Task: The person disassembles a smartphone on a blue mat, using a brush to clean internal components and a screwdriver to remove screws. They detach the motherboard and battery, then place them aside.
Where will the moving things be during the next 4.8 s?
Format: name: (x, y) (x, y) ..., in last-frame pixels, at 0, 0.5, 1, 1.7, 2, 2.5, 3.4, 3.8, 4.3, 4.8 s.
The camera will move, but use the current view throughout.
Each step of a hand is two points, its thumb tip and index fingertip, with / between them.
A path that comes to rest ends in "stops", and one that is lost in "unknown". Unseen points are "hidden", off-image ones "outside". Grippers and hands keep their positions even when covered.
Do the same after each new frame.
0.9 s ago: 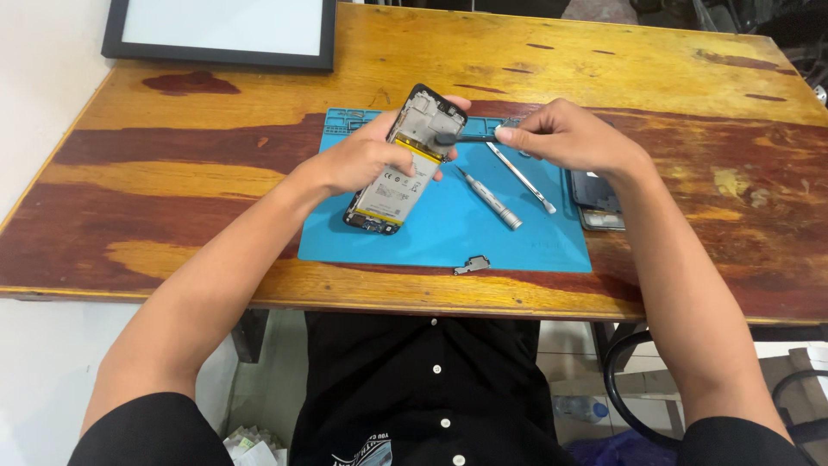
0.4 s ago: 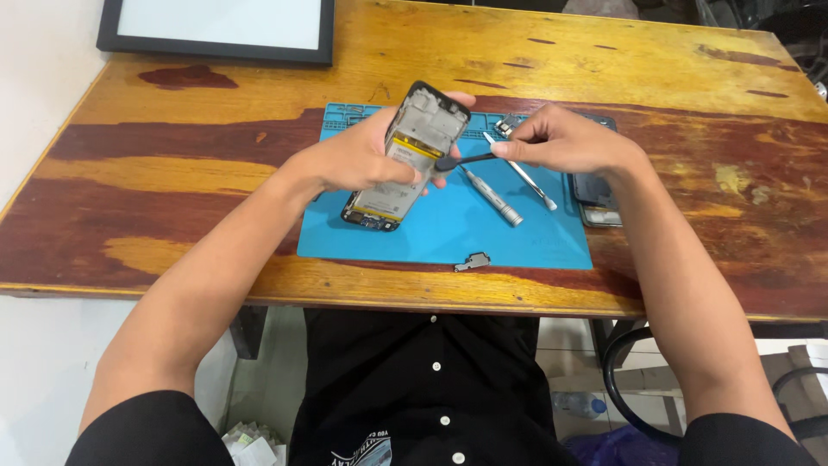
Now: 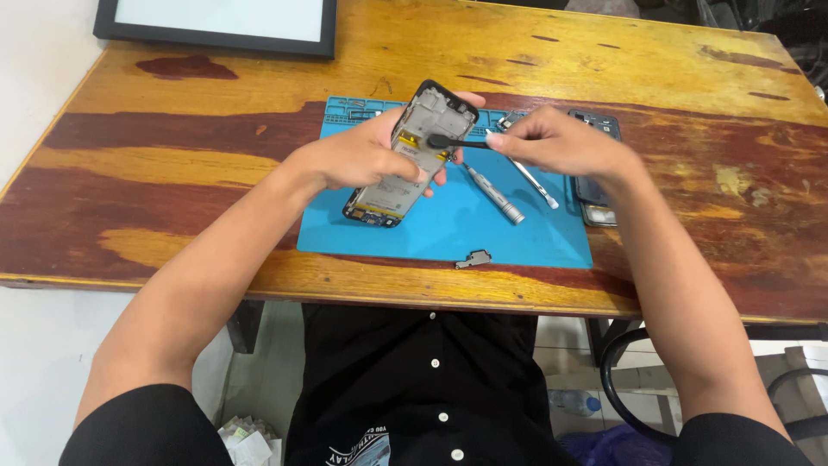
black cleaning brush: (485, 145) (483, 139) (484, 139) (485, 125) (478, 137) (471, 140) (477, 133) (490, 141) (495, 146) (457, 159)
white battery with yellow edges: (400, 179) (398, 174) (395, 171) (397, 170) (396, 172) (395, 173) (397, 174) (395, 169) (394, 167) (399, 160)
flat metal pry tool: (524, 171) (524, 171) (524, 171) (524, 171) (524, 171) (524, 171) (524, 171) (524, 171) (539, 175) (505, 184)
left hand: (419, 182)/(478, 111) (423, 174)/(466, 117) (414, 168)/(458, 102) (406, 158)/(453, 98) (398, 155)/(457, 100) (397, 156)/(455, 100) (419, 124)/(457, 103) (410, 77)/(453, 101) (397, 67)/(446, 95) (375, 61)/(434, 72)
right hand: (492, 143)/(535, 168) (493, 139)/(540, 164) (494, 138)/(537, 168) (493, 123)/(537, 157) (487, 136)/(536, 164) (484, 139)/(526, 165) (489, 135)/(523, 162) (507, 170)/(528, 159) (522, 168)/(527, 156) (488, 174)/(481, 174)

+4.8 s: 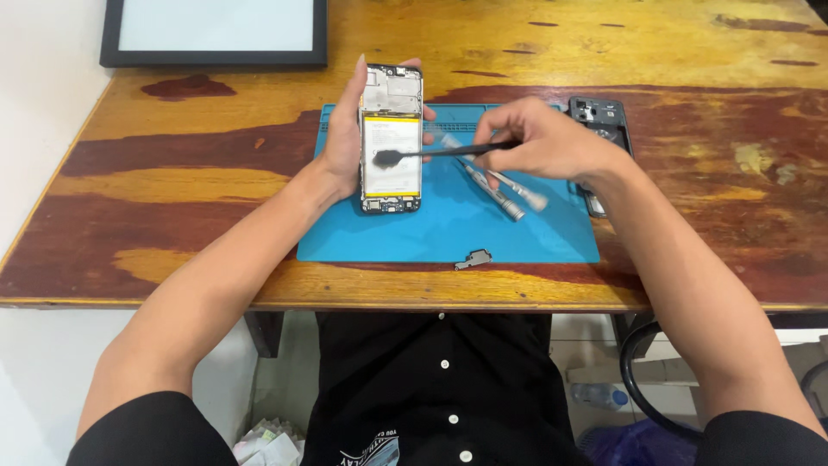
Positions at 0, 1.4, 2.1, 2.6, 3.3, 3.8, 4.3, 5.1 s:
opened smartphone chassis: (392, 138) (402, 138) (402, 129) (380, 179) (385, 201) stops
black cleaning brush: (452, 151) (455, 136) (440, 116) (528, 34) (481, 63) (541, 27) (485, 37) (439, 120)
white battery with yellow edges: (392, 157) (400, 159) (425, 193) (491, 132) (465, 148) (515, 108) (442, 136) (375, 86)
flat metal pry tool: (495, 175) (463, 147) (450, 139) (525, 64) (487, 90) (546, 47) (514, 78) (452, 138)
left hand: (357, 59)/(422, 63) (360, 63)/(430, 64) (372, 65)/(424, 80) (397, 128)/(391, 129) (408, 163)/(389, 167) (439, 166)/(416, 124) (440, 140)/(448, 122) (315, 34)/(428, 45)
right hand: (484, 165)/(477, 165) (471, 148)/(476, 150) (439, 177)/(461, 174) (505, 93)/(509, 105) (476, 116)/(486, 132) (530, 72)/(542, 97) (484, 85)/(485, 97) (463, 139)/(467, 137)

